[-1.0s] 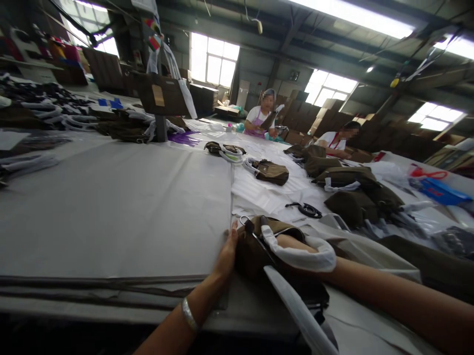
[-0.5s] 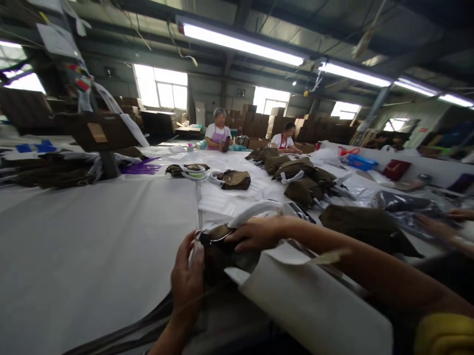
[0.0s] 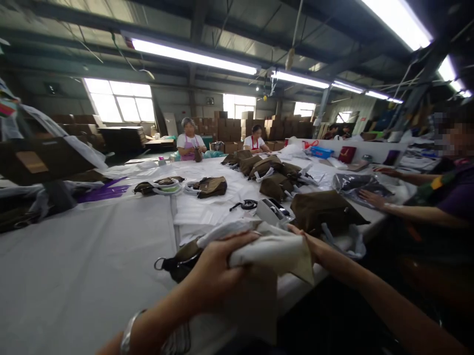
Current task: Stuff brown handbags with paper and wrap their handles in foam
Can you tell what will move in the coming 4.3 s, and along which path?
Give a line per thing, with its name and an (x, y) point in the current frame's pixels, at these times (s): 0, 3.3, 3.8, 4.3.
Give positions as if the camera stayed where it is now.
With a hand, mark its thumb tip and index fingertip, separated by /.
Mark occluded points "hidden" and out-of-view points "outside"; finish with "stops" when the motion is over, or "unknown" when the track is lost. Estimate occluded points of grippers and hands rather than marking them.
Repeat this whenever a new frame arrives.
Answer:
brown handbag with foam-wrapped handles: (207, 266) (242, 246) (244, 241) (230, 251)
right hand: (299, 228)/(289, 223) (251, 273)/(257, 272) (255, 270)/(260, 269) (256, 256)/(258, 242)

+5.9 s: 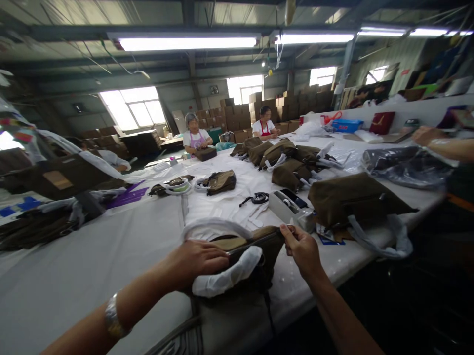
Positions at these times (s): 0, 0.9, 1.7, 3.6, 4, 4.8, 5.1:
brown handbag with foam-wrapped handles: (233, 268) (233, 288) (234, 289) (220, 247) (222, 253) (226, 297) (226, 306)
left hand: (221, 265)/(230, 264) (229, 261)/(228, 239) (213, 255)/(216, 228) (170, 224)/(177, 223) (191, 226)/(201, 224) (242, 252)/(235, 247) (227, 235)/(234, 252)
right hand: (282, 224)/(285, 238) (259, 245)/(260, 236) (263, 246)/(256, 234) (266, 222)/(267, 220) unknown

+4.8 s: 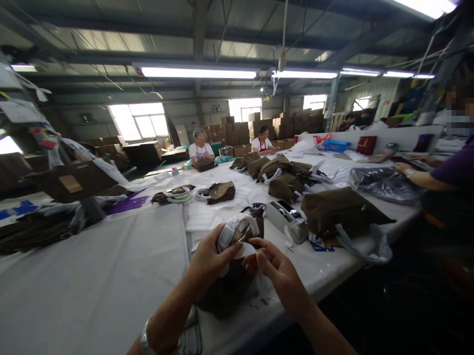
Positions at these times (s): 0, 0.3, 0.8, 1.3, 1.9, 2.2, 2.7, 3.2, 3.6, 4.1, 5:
brown handbag with foam-wrapped handles: (230, 278) (231, 280) (235, 283) (237, 276) (240, 280) (244, 279) (241, 278) (240, 276) (243, 271) (230, 265) (224, 267)
white serrated tie strip: (245, 250) (244, 248) (246, 241) (255, 239) (245, 228) (255, 231) (251, 232) (242, 226) (259, 253) (250, 253) (237, 253)
left hand: (243, 242)/(237, 240) (232, 225)/(236, 242) (242, 234)/(244, 236) (242, 226)/(240, 222) (245, 230)/(245, 221) (246, 240)/(257, 227) (250, 234)/(249, 229) (241, 215)/(241, 216) (248, 238)/(243, 223) (215, 219)/(213, 208) (236, 267)/(245, 257)
right hand: (255, 253)/(248, 243) (251, 245)/(251, 249) (245, 248)/(242, 244) (268, 251)/(271, 247) (253, 235)/(247, 234) (252, 233)/(247, 233) (250, 240)/(250, 235) (254, 241)/(246, 240) (265, 257)/(254, 249) (275, 270)/(271, 250) (283, 250)/(280, 249)

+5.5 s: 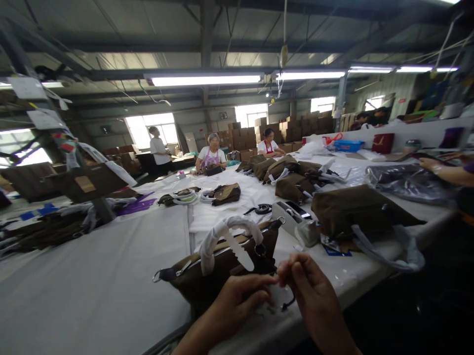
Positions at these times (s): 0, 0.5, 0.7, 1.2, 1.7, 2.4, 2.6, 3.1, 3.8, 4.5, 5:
brown handbag with foam-wrapped handles: (218, 271) (218, 271) (218, 271) (220, 271) (221, 275) (219, 275) (219, 275) (219, 274) (219, 272) (231, 273) (228, 277)
left hand: (269, 290)/(278, 286) (263, 286)/(264, 303) (265, 291)/(265, 305) (256, 261)/(254, 255) (260, 265)/(259, 256) (265, 269)/(261, 257) (265, 269)/(260, 256) (266, 270)/(260, 256) (262, 254)/(261, 257) (251, 253)/(256, 255) (254, 253)/(256, 248)
right hand: (294, 264)/(289, 270) (293, 286)/(289, 267) (274, 292)/(267, 285) (274, 267)/(267, 268) (273, 273)/(266, 273) (287, 271)/(280, 269) (295, 271)/(288, 266) (287, 270)/(280, 268) (278, 264)/(271, 260) (274, 264)/(270, 256) unknown

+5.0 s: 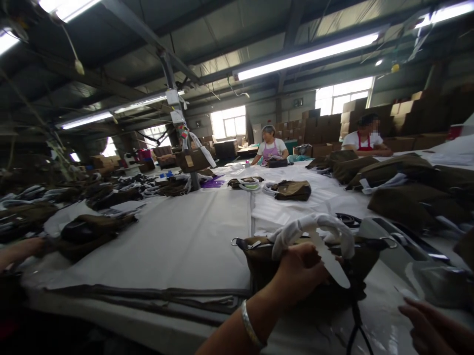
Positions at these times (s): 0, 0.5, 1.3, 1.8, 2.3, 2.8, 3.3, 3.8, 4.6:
brown handbag with foam-wrapped handles: (304, 274) (300, 275) (293, 265) (298, 270) (302, 271) (301, 269) (301, 271) (301, 268) (297, 267)
left hand: (341, 265)/(341, 261) (350, 268)/(348, 265) (334, 260)/(329, 257) (335, 256)/(328, 255) (333, 268)/(346, 264) (355, 285)/(363, 268) (363, 297)/(355, 273) (358, 296)/(355, 273) (349, 296)/(356, 282)

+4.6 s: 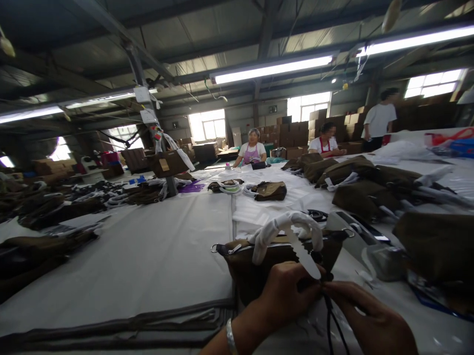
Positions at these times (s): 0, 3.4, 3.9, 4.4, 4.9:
brown handbag with foam-wrapped handles: (277, 268) (272, 259) (269, 262) (271, 261) (276, 264)
left hand: (322, 290)/(327, 275) (310, 258)/(308, 259) (306, 265)/(303, 258) (310, 269)/(305, 260) (318, 270)/(302, 257)
right hand: (329, 292)/(326, 288) outside (388, 318)/(375, 291) (382, 349)/(347, 315) (361, 317)/(336, 298)

